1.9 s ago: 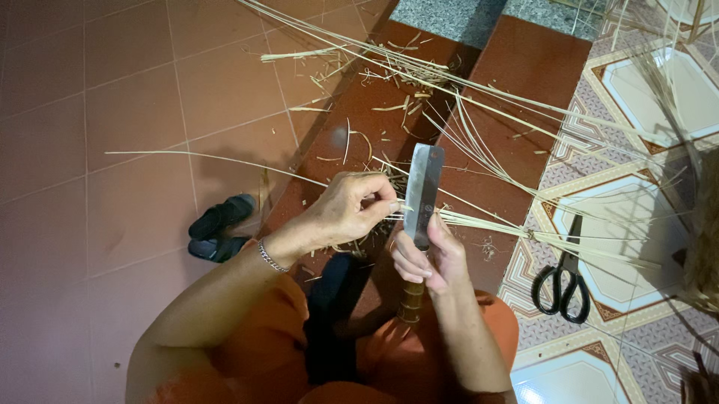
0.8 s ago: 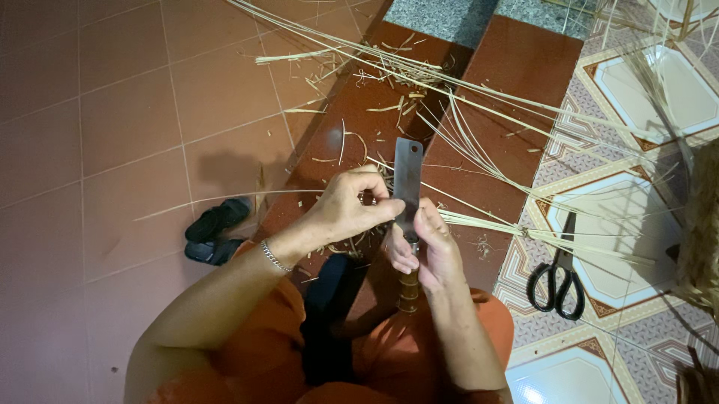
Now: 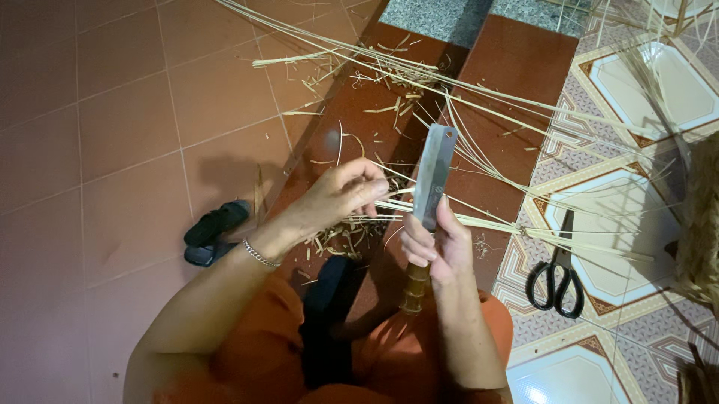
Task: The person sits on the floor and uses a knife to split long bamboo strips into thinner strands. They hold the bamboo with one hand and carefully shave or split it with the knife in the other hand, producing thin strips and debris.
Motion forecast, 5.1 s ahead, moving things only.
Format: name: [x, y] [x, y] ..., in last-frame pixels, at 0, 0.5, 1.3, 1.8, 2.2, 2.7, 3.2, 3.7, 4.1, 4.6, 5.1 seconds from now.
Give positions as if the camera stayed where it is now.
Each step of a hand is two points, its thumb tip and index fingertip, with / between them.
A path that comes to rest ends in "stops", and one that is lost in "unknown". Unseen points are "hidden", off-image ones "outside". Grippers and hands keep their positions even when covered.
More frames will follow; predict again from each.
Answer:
cleaver knife with wooden handle: [426, 210] [432, 221] [506, 387] [504, 343] [503, 312] [501, 278] [470, 229] [463, 206] [456, 198] [465, 267] [446, 238]
long bamboo strip: [388, 195] [239, 207] [276, 324] [267, 317] [280, 327] [305, 263] [324, 220] [310, 197] [315, 202] [352, 212] [369, 203]
left hand: [381, 189]/[380, 194] [387, 199]/[388, 196] [421, 334]/[429, 330] [430, 363]/[434, 360] [427, 371]/[427, 368] [404, 339]/[402, 335] [404, 295]/[401, 286] [403, 273]/[402, 268] [403, 254]/[400, 249] [396, 233]/[391, 226] [392, 223]/[385, 220]
right hand: [447, 196]/[415, 195] [455, 214]/[409, 200] [489, 338]/[434, 336] [497, 363]/[440, 360] [506, 350]/[450, 347] [521, 292]/[471, 275] [497, 228]/[452, 213] [490, 196]/[453, 180] [479, 185]/[447, 174] [489, 279]/[435, 234] [472, 241]/[421, 227]

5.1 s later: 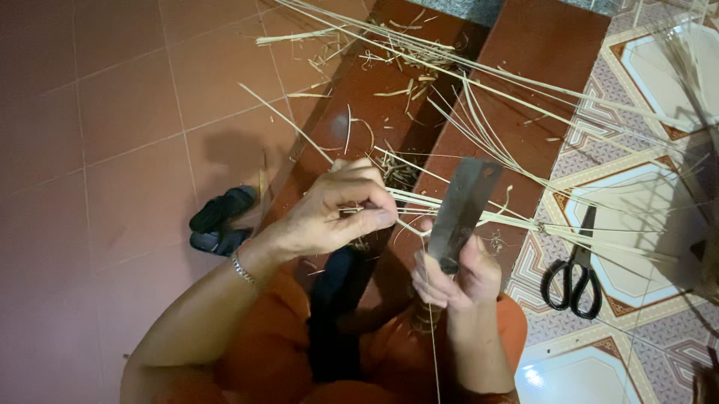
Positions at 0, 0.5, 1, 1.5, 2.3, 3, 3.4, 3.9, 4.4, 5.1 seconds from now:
cleaver knife with wooden handle: [451, 238] [436, 201] [434, 190] [440, 180] [428, 202] [440, 185] [445, 180] [456, 174] [453, 176] [416, 213]
long bamboo strip: [371, 200] [377, 194] [396, 186] [394, 175] [400, 186] [405, 174] [408, 167] [415, 161] [416, 138] [436, 205]
left hand: [395, 221]/[388, 218] [390, 206]/[387, 205] [385, 186]/[375, 201] [370, 176]/[370, 191] [379, 187]/[383, 184] [387, 177]/[389, 174] [386, 174]/[389, 170] [382, 167]/[385, 166] [373, 155]/[375, 156] [389, 189]/[390, 186]
right hand: [478, 242]/[425, 225] [459, 191]/[419, 186] [455, 173]/[420, 167] [459, 164]/[432, 159] [448, 193]/[406, 180] [456, 166]/[423, 160] [459, 160]/[432, 156] [469, 156]/[448, 156] [475, 157]/[448, 167] [432, 201]/[403, 195]

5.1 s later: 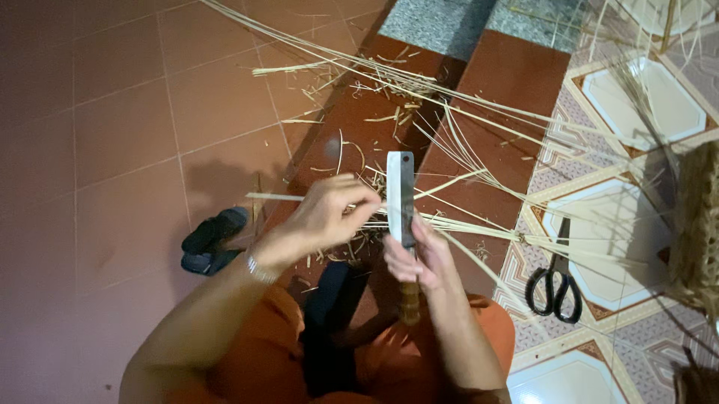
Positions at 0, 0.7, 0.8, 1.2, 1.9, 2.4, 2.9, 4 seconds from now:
cleaver knife with wooden handle: [403, 228] hidden hidden hidden [455, 256] [457, 235] [466, 219] [436, 240]
long bamboo strip: [421, 220] [462, 306] [467, 313] [475, 329] [430, 259] [426, 233] [435, 210] [461, 211]
thin split bamboo strand: hidden hidden hidden hidden [428, 330] [419, 323] [409, 324] [413, 328]
left hand: [379, 206]/[379, 203] [372, 328]/[373, 327] [371, 328]/[372, 325] [374, 318]/[374, 309] [407, 270]/[406, 258] [391, 259]/[386, 246] [388, 250]/[386, 248] [376, 231]/[371, 229]
right hand: [418, 216]/[392, 212] [427, 372]/[385, 372] [427, 374]/[388, 373] [422, 378]/[388, 375] [480, 259]/[434, 241] [482, 235]/[443, 215] [489, 211]/[454, 195] [455, 242]/[412, 226]

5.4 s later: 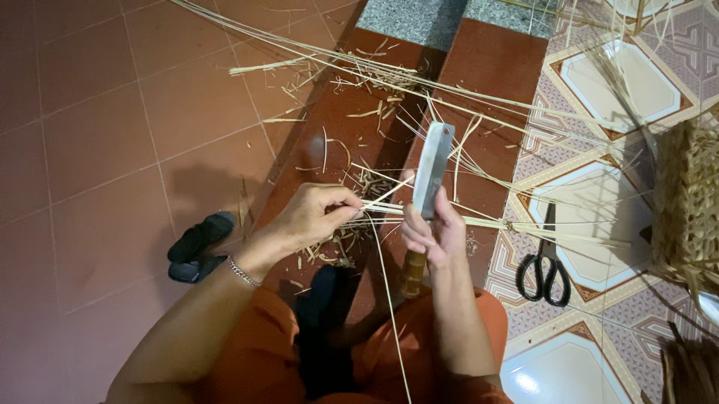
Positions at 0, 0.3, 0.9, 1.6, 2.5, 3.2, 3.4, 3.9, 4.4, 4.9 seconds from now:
cleaver knife with wooden handle: [424, 204] [392, 221] [400, 211] [438, 199] [417, 209] [481, 274] [456, 275] [429, 237] [396, 235] [423, 229]
long bamboo strip: [416, 176] [441, 170] [437, 149] [471, 165] [454, 175] [392, 125] [425, 133] [463, 161] [452, 191] [444, 188]
thin split bamboo strand: [391, 309] [387, 320] [395, 310] [395, 314] hidden [577, 399] stops
left hand: [356, 212]/[360, 209] [355, 211]/[359, 207] [362, 220]/[377, 209] [373, 233]/[374, 230] [378, 211]/[379, 205] [367, 189]/[375, 183] [380, 200]/[386, 193] [381, 206]/[383, 202] [368, 211]/[366, 209] [343, 210]/[343, 213]
right hand: [445, 187]/[408, 177] [405, 213]/[375, 204] [415, 197]/[385, 190] [450, 179]/[427, 171] [428, 201]/[401, 184] [501, 275]/[482, 259] [481, 263]/[462, 262] [428, 238]/[431, 209] [395, 227]/[388, 205] [425, 218]/[420, 197]

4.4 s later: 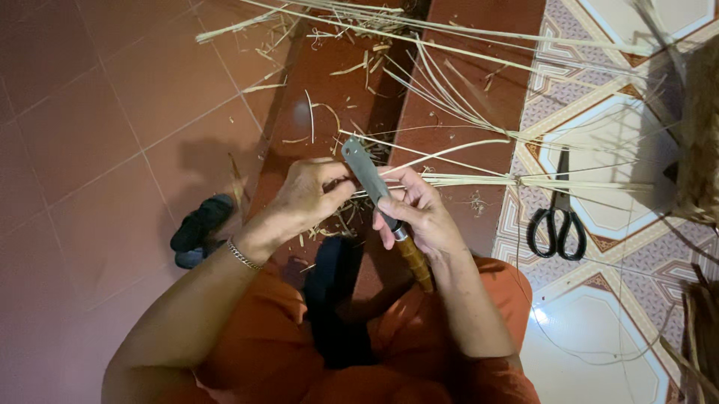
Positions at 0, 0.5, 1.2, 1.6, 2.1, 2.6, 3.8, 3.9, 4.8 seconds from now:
cleaver knife with wooden handle: [384, 209] [414, 199] [443, 183] [382, 205] [388, 204] [426, 191] [483, 186] [491, 185] [529, 198]
long bamboo strip: [444, 151] [435, 149] [411, 154] [435, 110] [427, 150] [435, 152] [421, 154] [412, 154] [460, 135]
left hand: [352, 185]/[350, 182] [323, 186]/[325, 189] [266, 179]/[263, 160] [357, 184]/[354, 182] [346, 187]/[347, 185] [311, 186]/[314, 184] [243, 177]/[248, 170] [242, 177]/[245, 169] [442, 130]/[440, 130]
right hand: [381, 201]/[373, 176] [415, 187]/[408, 163] [448, 173]/[447, 148] [380, 194]/[376, 168] [389, 195]/[386, 173] [433, 179]/[434, 158] [495, 171]/[500, 153] [505, 170]/[510, 153] [535, 202]/[544, 171]

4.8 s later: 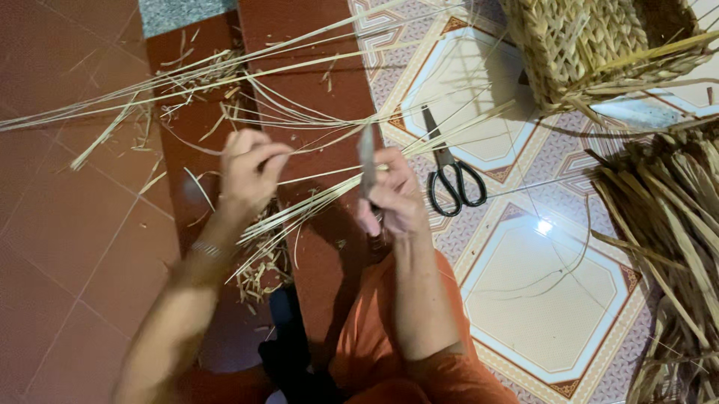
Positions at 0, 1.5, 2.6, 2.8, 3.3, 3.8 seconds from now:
cleaver knife with wooden handle: [370, 193] [265, 294] [266, 249] [263, 254] [267, 260] [308, 225]
thin split bamboo strand: [539, 292] [509, 282] [307, 190] [302, 193] [294, 191] [275, 198]
tied bundle of bamboo strips: [388, 163] [388, 163] [321, 195] [309, 211] [293, 220] [293, 220]
left hand: [288, 155]/[288, 155] [415, 203]/[423, 207] [198, 237]/[205, 228] [231, 246]/[231, 247] [225, 245]/[225, 240] [194, 254]/[192, 252]
right hand: [375, 195]/[371, 161] [293, 294]/[252, 259] [256, 249]/[242, 217] [252, 252]/[239, 216] [254, 246]/[247, 229] [305, 202]/[299, 188]

